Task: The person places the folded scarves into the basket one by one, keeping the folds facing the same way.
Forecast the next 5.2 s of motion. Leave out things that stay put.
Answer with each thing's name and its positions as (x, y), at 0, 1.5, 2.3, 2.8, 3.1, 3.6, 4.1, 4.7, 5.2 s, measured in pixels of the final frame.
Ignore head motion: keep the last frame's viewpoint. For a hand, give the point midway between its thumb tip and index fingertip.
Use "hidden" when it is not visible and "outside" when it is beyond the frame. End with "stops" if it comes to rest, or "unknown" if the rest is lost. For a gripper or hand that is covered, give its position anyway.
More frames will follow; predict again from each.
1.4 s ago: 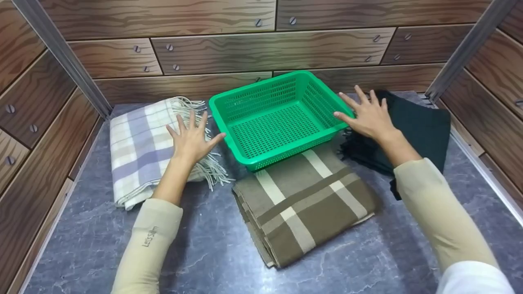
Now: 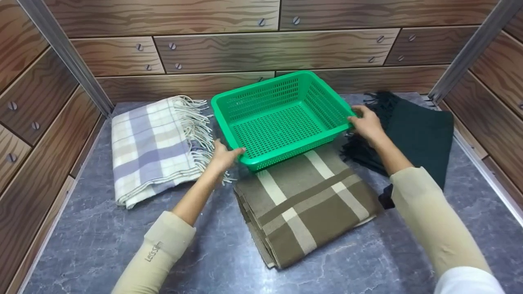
left hand: (240, 148) (244, 148) (242, 150) (239, 146) (238, 142) (239, 143) (239, 139) (240, 135) (240, 133)

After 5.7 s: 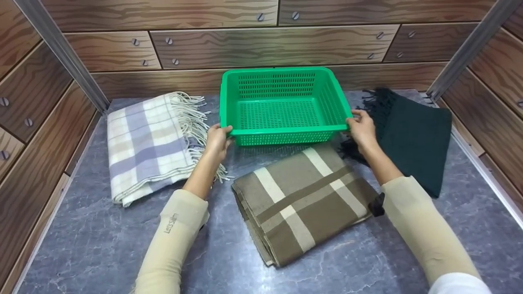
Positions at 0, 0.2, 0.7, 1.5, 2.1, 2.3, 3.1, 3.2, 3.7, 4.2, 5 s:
left hand: (241, 129) (240, 129) (238, 129) (240, 130) (238, 135) (239, 142) (242, 189) (241, 190) (252, 195) (261, 198) (265, 206)
right hand: (355, 119) (355, 119) (356, 119) (356, 120) (361, 123) (363, 129) (344, 157) (343, 159) (342, 163) (342, 168) (343, 171)

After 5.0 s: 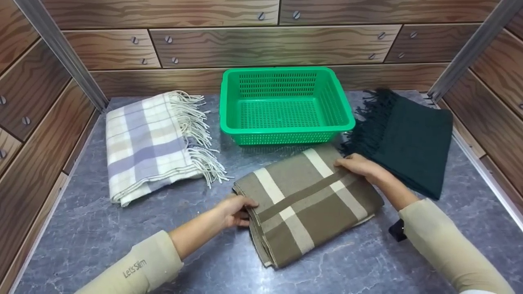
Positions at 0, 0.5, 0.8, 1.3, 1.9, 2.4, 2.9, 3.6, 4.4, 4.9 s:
brown plaid folded scarf: (304, 202) (304, 201) (303, 199) (300, 196) (299, 194) (298, 192) stops
left hand: (265, 207) (262, 203) (257, 194) (251, 188) (248, 184) (247, 181) (248, 181) (249, 182) (249, 178) (248, 176)

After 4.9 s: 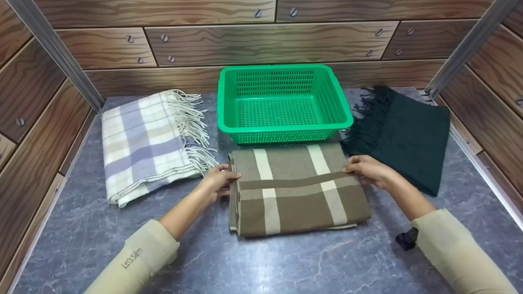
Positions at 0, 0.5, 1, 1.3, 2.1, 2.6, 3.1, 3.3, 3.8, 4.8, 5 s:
brown plaid folded scarf: (297, 188) (296, 186) (295, 184) (295, 183) (297, 181) (298, 179) (298, 177) (297, 176) (296, 175) (293, 156) (292, 154)
left hand: (247, 175) (244, 172) (242, 170) (242, 169) (241, 166) (241, 163) (241, 161) (240, 160) (237, 158) (237, 141) (237, 139)
right hand: (348, 171) (348, 170) (348, 169) (349, 168) (352, 166) (355, 165) (355, 163) (357, 163) (355, 160) (350, 143) (350, 140)

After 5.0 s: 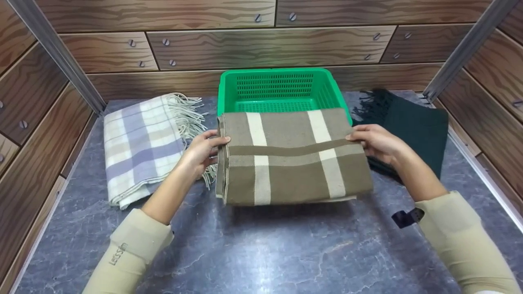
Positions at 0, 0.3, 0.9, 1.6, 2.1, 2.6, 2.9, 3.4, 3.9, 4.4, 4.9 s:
brown plaid folded scarf: (293, 155) (291, 151) (290, 142) (289, 139) (289, 138) (289, 138) (289, 139) (288, 140) (288, 141) (288, 132) (288, 116)
left hand: (238, 141) (238, 137) (238, 129) (237, 127) (239, 125) (240, 128) (240, 130) (242, 134) (241, 135) (239, 123) (238, 109)
right hand: (349, 141) (347, 137) (346, 131) (346, 128) (344, 126) (343, 127) (339, 131) (340, 130) (339, 132) (342, 122) (343, 108)

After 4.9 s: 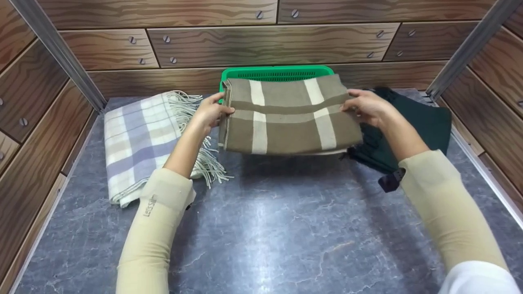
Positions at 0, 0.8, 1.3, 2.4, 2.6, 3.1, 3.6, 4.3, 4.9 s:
brown plaid folded scarf: (289, 114) (290, 93) (287, 95) (284, 109) (284, 110) (283, 113) stops
left hand: (239, 107) (243, 89) (242, 92) (246, 98) (249, 99) (252, 104) (251, 108) (253, 107) (249, 116)
right hand: (345, 106) (342, 85) (338, 85) (334, 97) (333, 98) (330, 104) (330, 106) (317, 111) (299, 122)

